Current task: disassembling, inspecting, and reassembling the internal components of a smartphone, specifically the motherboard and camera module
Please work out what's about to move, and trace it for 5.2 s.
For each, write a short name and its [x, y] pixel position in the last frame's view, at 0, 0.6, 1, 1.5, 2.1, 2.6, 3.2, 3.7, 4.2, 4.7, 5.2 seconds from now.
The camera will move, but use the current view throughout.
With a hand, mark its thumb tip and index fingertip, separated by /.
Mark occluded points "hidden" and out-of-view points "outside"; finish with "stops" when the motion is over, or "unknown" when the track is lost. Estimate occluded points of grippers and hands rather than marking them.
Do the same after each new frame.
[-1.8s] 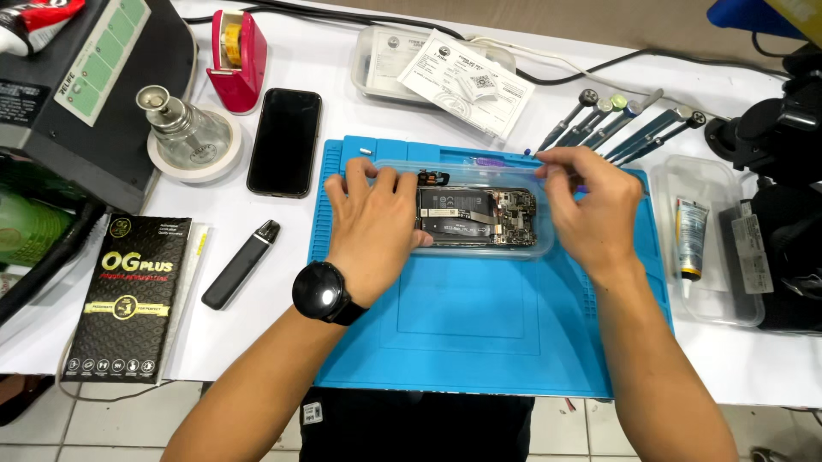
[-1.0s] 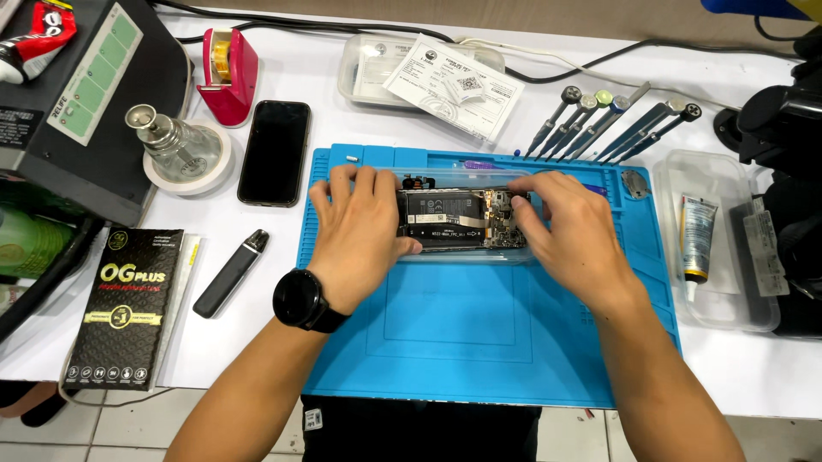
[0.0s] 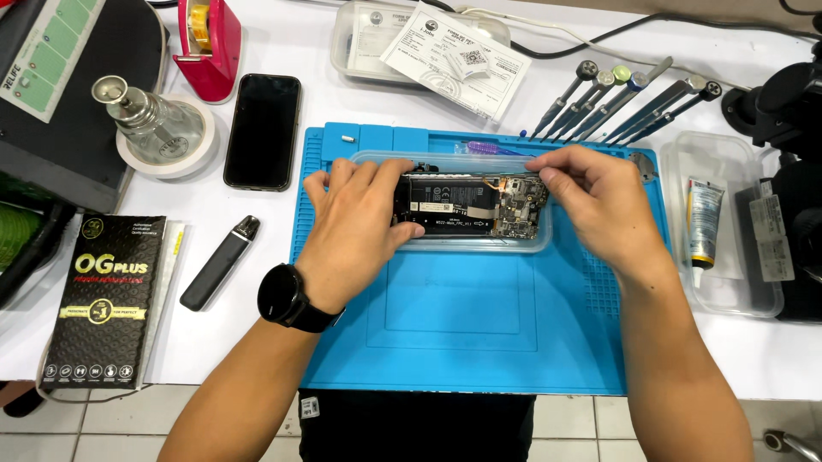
opened smartphone chassis with battery: [465, 207] [469, 199] [489, 257] [480, 227] [474, 245] [471, 234] [460, 221] [460, 234] [477, 314] stops
U-shaped phone motherboard: [520, 207] [530, 203] [544, 222] [499, 171] [495, 195] [511, 202] [514, 229] [558, 230] [600, 233] [513, 193] [494, 194]
left hand: [412, 235]/[408, 168] [405, 179]/[408, 135] [453, 252]/[479, 216] [463, 236]/[460, 218] [467, 246]/[458, 227] [461, 234]/[456, 210] [447, 218]/[445, 190] [450, 226]/[455, 198] [474, 302]/[492, 261] [488, 361]/[494, 276] [476, 358]/[493, 274]
right hand: [547, 172]/[532, 163] [550, 161]/[537, 158] [544, 165]/[530, 171] [536, 189]/[540, 152] [527, 208]/[544, 189] [542, 213]/[569, 209] [543, 219]/[568, 214] [565, 218]/[600, 201] [587, 208]/[601, 187] [539, 207]/[555, 186] [525, 204]/[538, 187]

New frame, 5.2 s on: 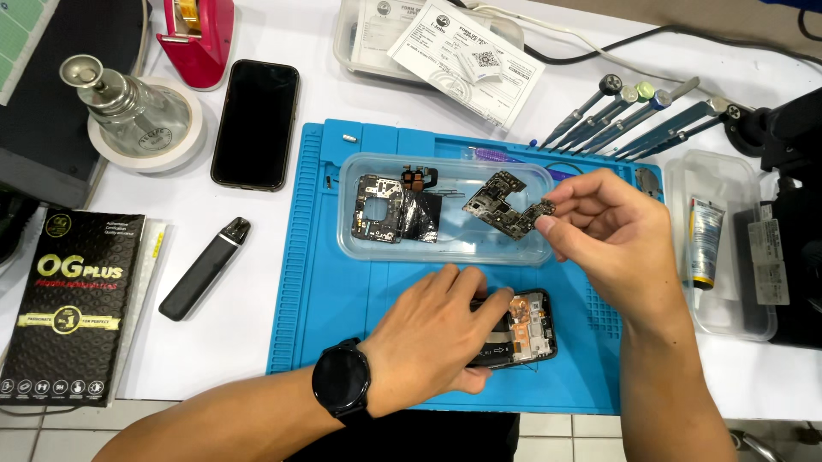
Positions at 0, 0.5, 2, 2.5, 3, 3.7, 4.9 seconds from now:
U-shaped phone motherboard: [506, 208] [514, 203] [313, 116] [309, 114] [311, 114] [327, 120] [329, 131]
black motherboard cover with graphite flap: [394, 212] [394, 212] [352, 221] [352, 226] [373, 227] [475, 240] hidden
left hand: [477, 376]/[501, 291] [479, 270]/[457, 245] [314, 121]/[296, 92] [308, 121]/[293, 89] [310, 119]/[295, 90] [328, 123]/[309, 96] [331, 134]/[314, 99]
right hand: [540, 221]/[555, 204] [549, 216]/[559, 196] [383, 242]/[364, 179] [384, 242]/[357, 174] [411, 212]/[404, 203] [516, 242]/[519, 245] [465, 180]/[422, 167]

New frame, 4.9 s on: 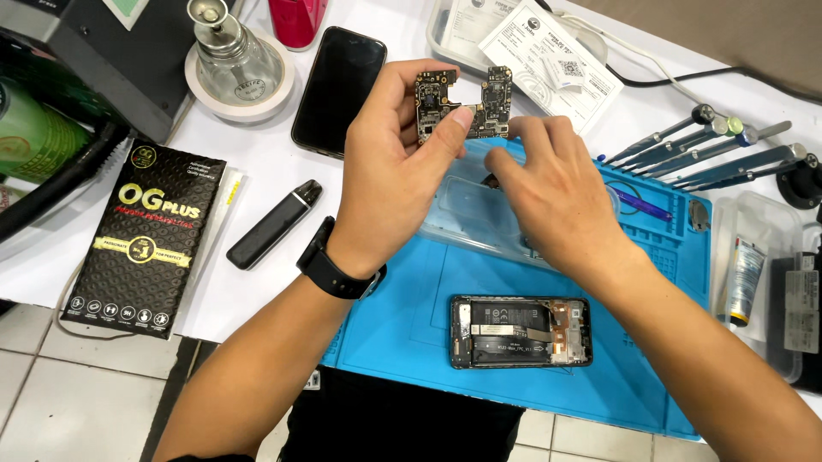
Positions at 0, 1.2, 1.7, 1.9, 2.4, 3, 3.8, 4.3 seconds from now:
U-shaped phone motherboard: [464, 108] [538, 182] [531, 173] [525, 161] [542, 188] [546, 206] [554, 210] [550, 221]
small camera module with copper connectors: [492, 181] [556, 210] [572, 205] [570, 209] [590, 202] [578, 217] [573, 236] [576, 225]
left hand: [468, 111]/[455, 75] [540, 213]/[535, 206] [524, 208]/[529, 196] [523, 193]/[530, 185] [532, 196]/[539, 145] [557, 222]/[549, 224] [566, 232]/[559, 226] [550, 219]/[564, 211]
right hand: [545, 180]/[508, 160] [549, 222]/[568, 204] [571, 212]/[591, 196] [569, 216]/[586, 194] [590, 210]/[606, 210] [568, 228]/[568, 237] [559, 251]/[563, 205] [578, 238]/[582, 214]

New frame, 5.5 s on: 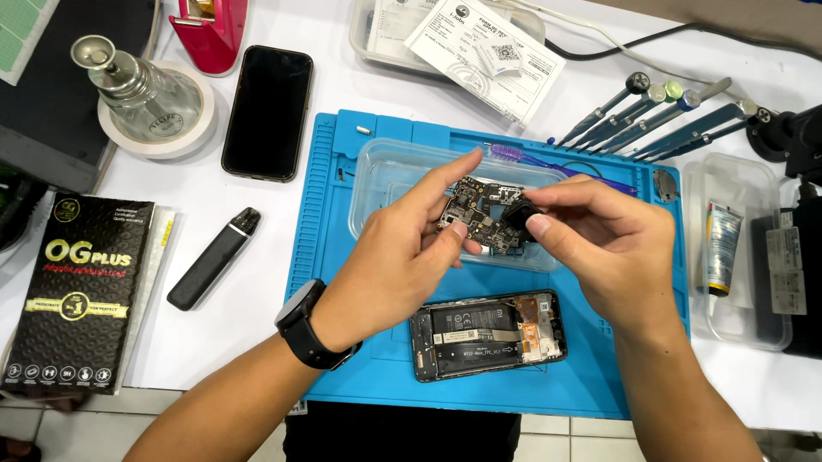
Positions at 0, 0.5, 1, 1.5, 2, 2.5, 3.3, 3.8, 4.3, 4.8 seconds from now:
U-shaped phone motherboard: [480, 218] [480, 219] [485, 222] [487, 222] [489, 221] [483, 222] [484, 222] [504, 216] [503, 218] [497, 225]
small camera module with copper connectors: [520, 217] [511, 226] [501, 230] [508, 231] [502, 230] [493, 231] [494, 232] [506, 227] [504, 232] [497, 239]
left hand: [460, 222]/[480, 152] [463, 227]/[486, 167] [468, 236]/[491, 166] [472, 241]/[494, 167] [474, 244]/[497, 171] [470, 239]/[494, 184] [465, 240]/[496, 173] [477, 235]/[489, 198] [485, 237]/[487, 216] [479, 236]/[479, 228]
right hand: [532, 223]/[535, 196] [521, 230]/[526, 209] [509, 232]/[519, 218] [515, 231]/[532, 226] [509, 232]/[525, 230] [501, 231]/[517, 231] [504, 239]/[511, 198] [513, 236]/[521, 209] [512, 242]/[524, 213] [505, 248]/[516, 220]

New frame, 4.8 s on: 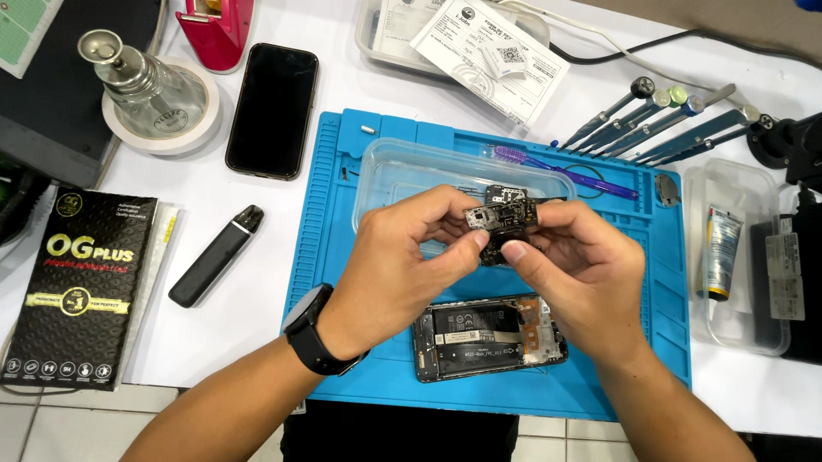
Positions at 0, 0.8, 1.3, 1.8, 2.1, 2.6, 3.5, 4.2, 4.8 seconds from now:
small camera module with copper connectors: [502, 240] [515, 231] [517, 230] [511, 234] [511, 233] [506, 237] [509, 239] [499, 237] [500, 236]
left hand: [485, 237]/[485, 229] [487, 234]/[498, 218] [493, 238]/[498, 221] [490, 237]/[492, 226] [491, 237]/[492, 226] [483, 234]/[489, 225] [488, 231]/[486, 217] stops
right hand: [509, 249]/[521, 221] [523, 239]/[533, 208] [525, 236]/[534, 209] [516, 240]/[526, 214] [516, 241]/[526, 216] [509, 245]/[522, 216] [526, 246]/[518, 214] [551, 234]/[521, 215] [549, 229]/[528, 212]

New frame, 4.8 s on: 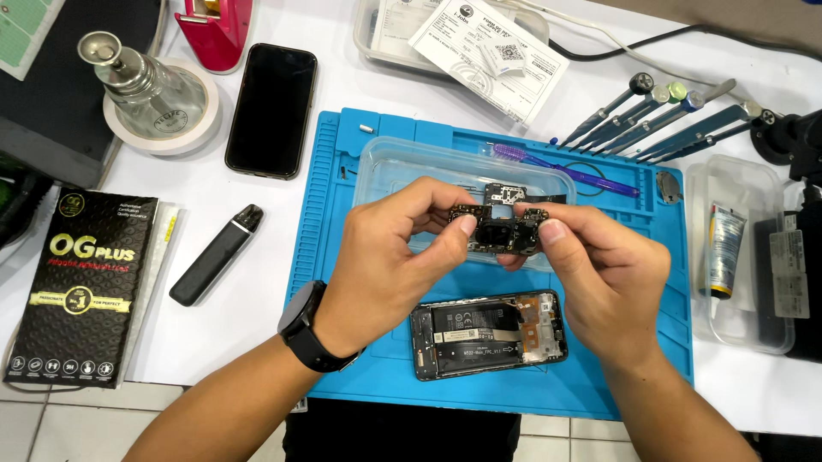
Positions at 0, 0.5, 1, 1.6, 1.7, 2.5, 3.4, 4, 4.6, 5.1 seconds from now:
U-shaped phone motherboard: [498, 230] [496, 230] [501, 210] [507, 216] [508, 216] [504, 215] [506, 215] [511, 223] [507, 221] [511, 227]
small camera module with copper connectors: [495, 234] [494, 234] [501, 212] [510, 220] [510, 220] [506, 218] [507, 218] [507, 230] stops
left hand: [471, 222]/[476, 215] [473, 222]/[477, 212] [474, 221]/[480, 217] [477, 232]/[474, 234] [480, 235]/[475, 236] [479, 230]/[471, 232] [479, 233]/[471, 233] [481, 237]/[477, 233] [477, 232]/[467, 234] [479, 239]/[478, 232]
right hand: [544, 226]/[523, 209] [541, 221]/[519, 210] [518, 238]/[515, 205] [509, 239]/[512, 238] [510, 240]/[514, 240] [519, 235]/[508, 234] [520, 239]/[513, 242] [524, 241]/[521, 253] [519, 252]/[514, 247] [519, 249]/[516, 250]

